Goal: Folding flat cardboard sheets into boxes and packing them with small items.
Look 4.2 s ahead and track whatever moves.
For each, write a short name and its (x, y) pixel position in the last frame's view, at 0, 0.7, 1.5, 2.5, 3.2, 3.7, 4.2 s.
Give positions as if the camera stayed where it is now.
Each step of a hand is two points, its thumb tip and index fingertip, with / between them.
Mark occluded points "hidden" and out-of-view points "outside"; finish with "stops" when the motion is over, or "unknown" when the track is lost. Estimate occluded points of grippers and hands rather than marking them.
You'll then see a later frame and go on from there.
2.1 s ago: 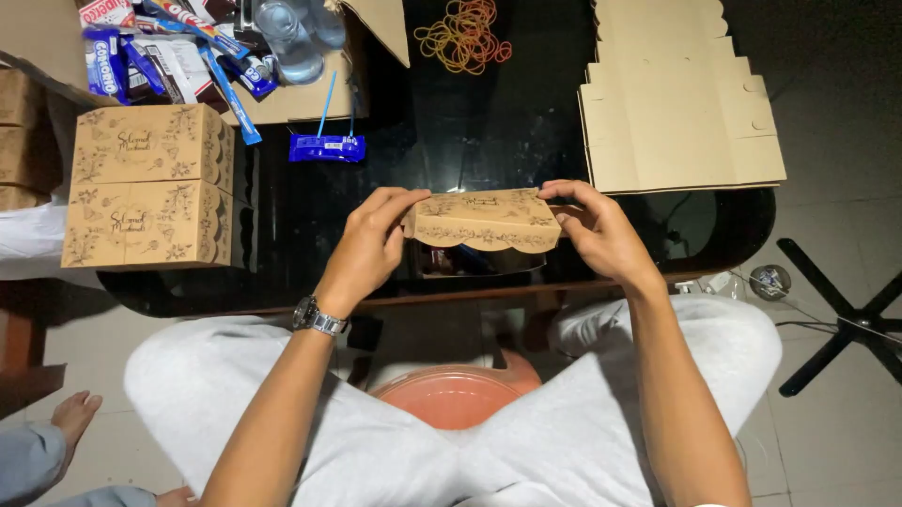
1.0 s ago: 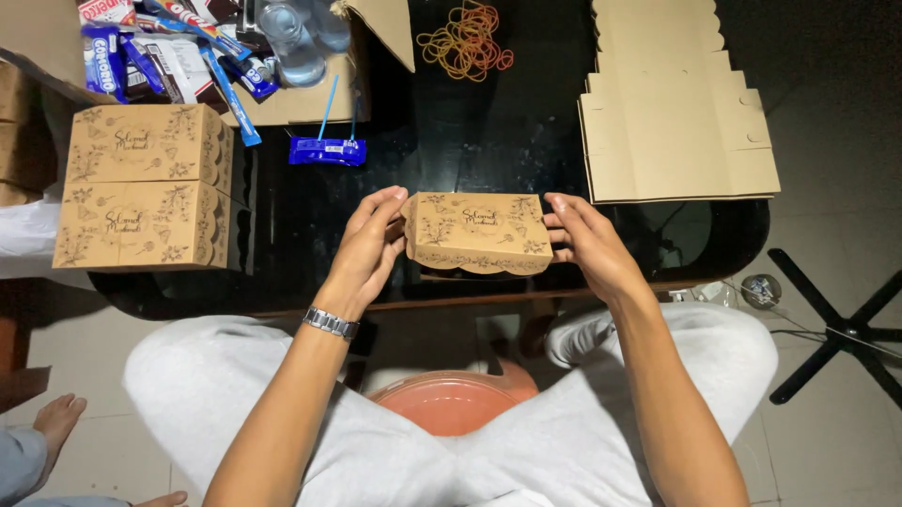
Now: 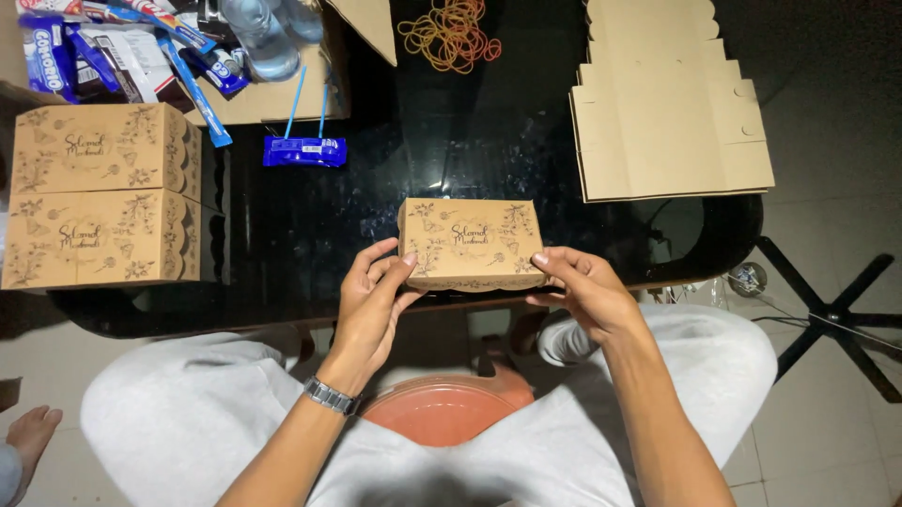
printed kraft snack box: (471, 244) (473, 245) (481, 246) (475, 245) (458, 232) (440, 230) (434, 227)
left hand: (416, 253)/(397, 241) (418, 263)/(396, 246) (416, 260)/(400, 247) (418, 270)/(402, 213) (460, 234)/(452, 185) (444, 237)/(423, 179) (430, 227)/(408, 174)
right hand: (534, 257)/(529, 256) (541, 267)/(538, 272) (546, 258)/(548, 270) (536, 271)/(554, 216) (498, 227)/(513, 181) (433, 56)/(429, 38) (436, 1)/(439, 9)

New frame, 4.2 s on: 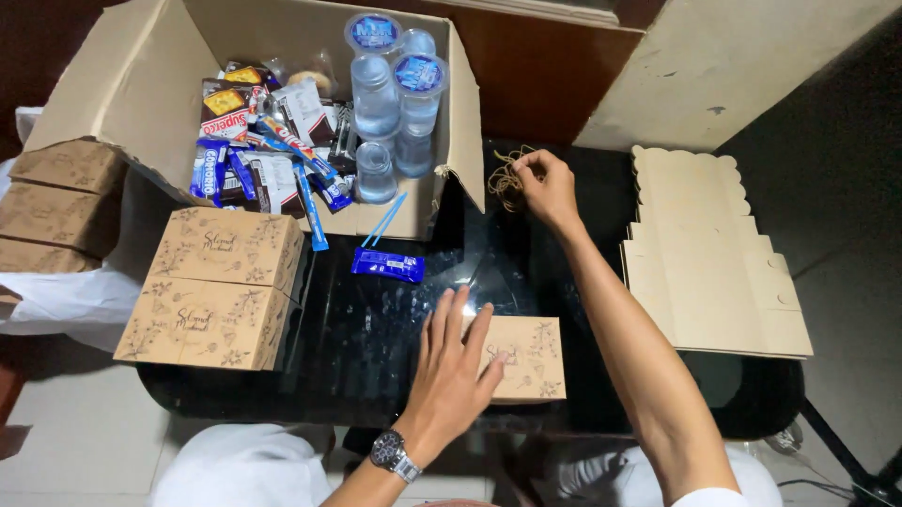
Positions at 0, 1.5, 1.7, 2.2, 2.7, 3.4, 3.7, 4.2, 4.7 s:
yellow rubber band: (513, 169) (556, 453) (547, 390) (545, 321) hidden hidden hidden hidden hidden
left hand: (501, 357)/(488, 307) (484, 436)/(486, 397) (477, 392)/(505, 345) (518, 348)/(528, 319) (520, 345)/(530, 304) (503, 395)/(548, 309) (505, 398)/(558, 311) (510, 391)/(561, 307) (508, 410)/(557, 312)
right hand: (517, 164)/(518, 169) (599, 479)/outside (585, 393)/(588, 407) (579, 356)/(563, 324) (556, 323)/(546, 320) (536, 338)/(537, 326) (546, 330)/(542, 325) (546, 320)/(550, 338) (567, 322)/(558, 323)

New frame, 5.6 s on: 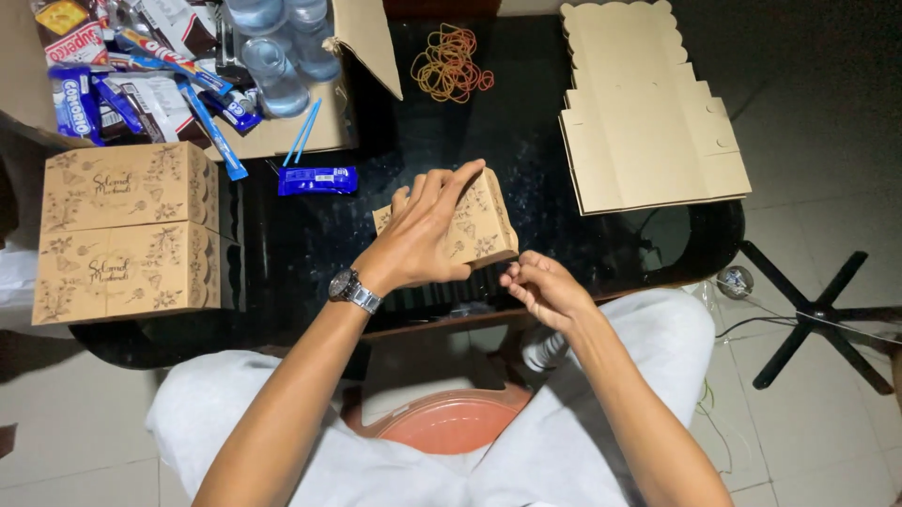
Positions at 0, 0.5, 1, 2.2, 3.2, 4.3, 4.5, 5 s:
printed kraft snack box: (448, 225) (443, 240) (450, 241) (474, 239) (471, 240) (502, 234) stops
left hand: (461, 277)/(479, 164) (457, 288)/(489, 184) (416, 223)/(391, 191) (472, 297)/(463, 214) (471, 294)/(477, 200) (508, 292)/(510, 197) (503, 284)/(499, 190) (502, 282)/(505, 199)
right hand: (511, 277)/(522, 268) (478, 296)/(522, 196) (489, 289)/(486, 200) (509, 283)/(513, 202) (508, 283)/(504, 202) (539, 279)/(534, 198) stops

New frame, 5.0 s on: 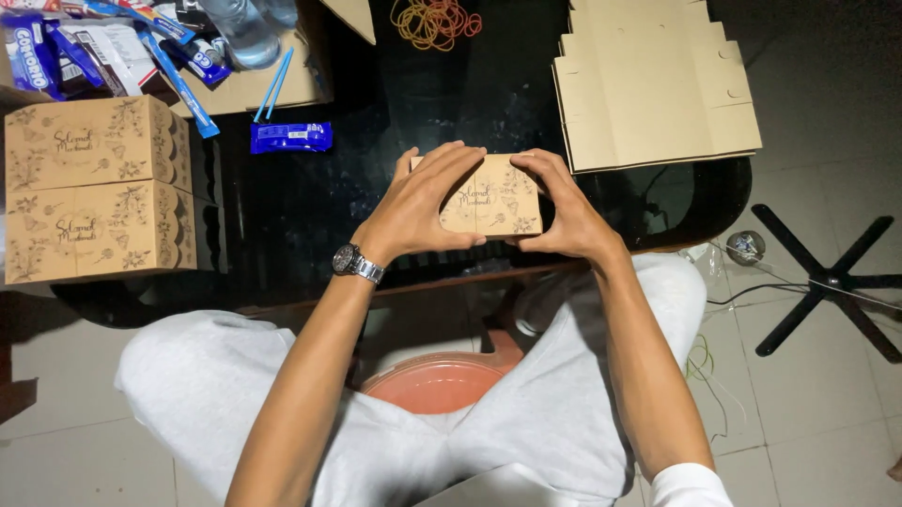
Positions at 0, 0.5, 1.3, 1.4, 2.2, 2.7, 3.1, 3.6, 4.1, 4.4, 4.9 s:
left hand: (478, 246)/(483, 157) (470, 213)/(448, 117) (387, 139)/(442, 155) (391, 138)/(446, 160) (391, 139)/(454, 177) (393, 145)/(453, 194) (398, 138)/(449, 184) (398, 140)/(447, 183) (394, 144)/(443, 186) (403, 138)/(455, 178) (409, 157)/(439, 169)
right hand: (515, 242)/(510, 157) (510, 241)/(510, 159) (504, 244)/(515, 154) (507, 243)/(516, 154) (504, 248)/(506, 158) (502, 251)/(497, 162) (455, 248)/(468, 156) (474, 249)/(472, 154) (470, 253)/(466, 153) (483, 249)/(476, 155) (479, 248)/(465, 151)

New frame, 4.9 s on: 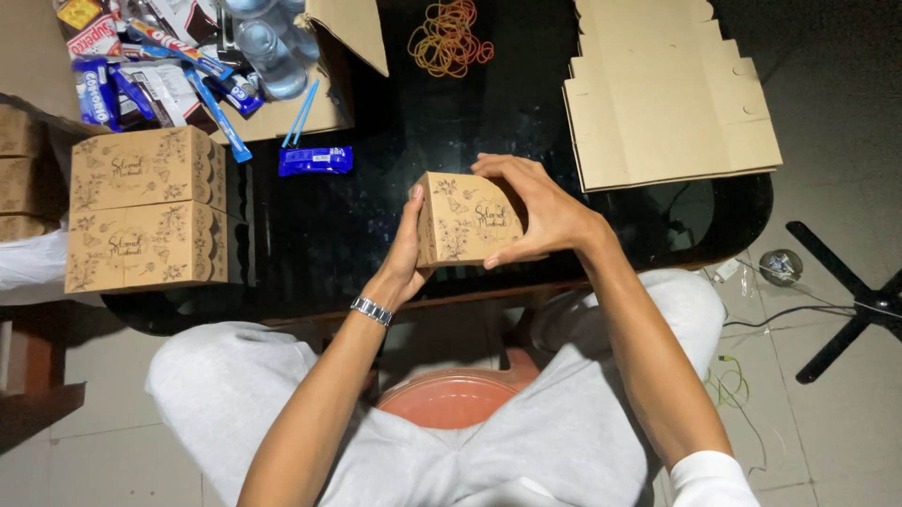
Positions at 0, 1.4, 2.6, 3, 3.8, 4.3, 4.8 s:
printed kraft snack box: (476, 220) (460, 220) (446, 200) (123, 161) (352, 215) (403, 217) (282, 191)
yellow rubber band: (482, 220) (463, 219) (441, 199) (111, 156) (351, 207) (405, 208) (271, 188)
blue snack packet: (316, 161) (316, 161) (316, 161) (316, 161) (316, 161) (343, 165) (101, 130)
left hand: (420, 182)/(451, 192) (412, 201)/(400, 178) (385, 192)/(370, 154) (7, 163)/(33, 132) (232, 194)/(255, 195) (332, 172)/(332, 156) (129, 144)/(88, 132)
right hand: (485, 268)/(473, 176) (504, 204)/(519, 161) (502, 185)/(513, 149) (178, 147)/(196, 115) (400, 196)/(401, 166) (457, 204)/(455, 171) (328, 175)/(335, 137)

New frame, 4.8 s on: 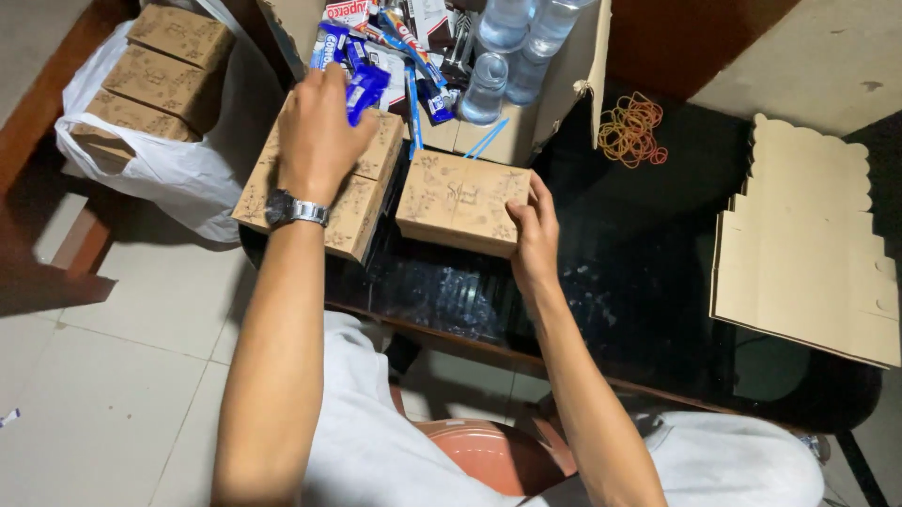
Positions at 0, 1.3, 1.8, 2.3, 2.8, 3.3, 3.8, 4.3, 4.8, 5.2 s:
printed kraft snack box: (465, 201) (440, 166) (448, 166) stops
yellow rubber band: (461, 196) (438, 160) (443, 161) hidden hidden hidden hidden hidden hidden hidden
blue snack packet: (364, 93) (312, 123) (314, 126) (339, 139) stops
flat cardboard box sheet: (806, 239) (806, 239) (806, 239) (807, 236) (802, 235) (815, 236) (805, 237) (859, 223) (710, 242) (616, 256)
left hand: (366, 110)/(343, 87) (328, 150)/(300, 115) (333, 150)/(300, 113) (444, 107)/(427, 84) (501, 171)/(497, 147) (513, 184)/(506, 162) (523, 184)/(508, 170) (517, 191)/(502, 178) (563, 211)/(562, 178) (634, 357)/(639, 312)
right hand: (513, 205)/(525, 173) (498, 161)/(503, 151) (518, 189)/(503, 196) (720, 239)/(756, 239) (752, 234)/(738, 245) (758, 241)/(762, 242) (729, 253)/(746, 236) (870, 244)/(866, 262) (653, 323)/(660, 258) (548, 351)/(561, 284)

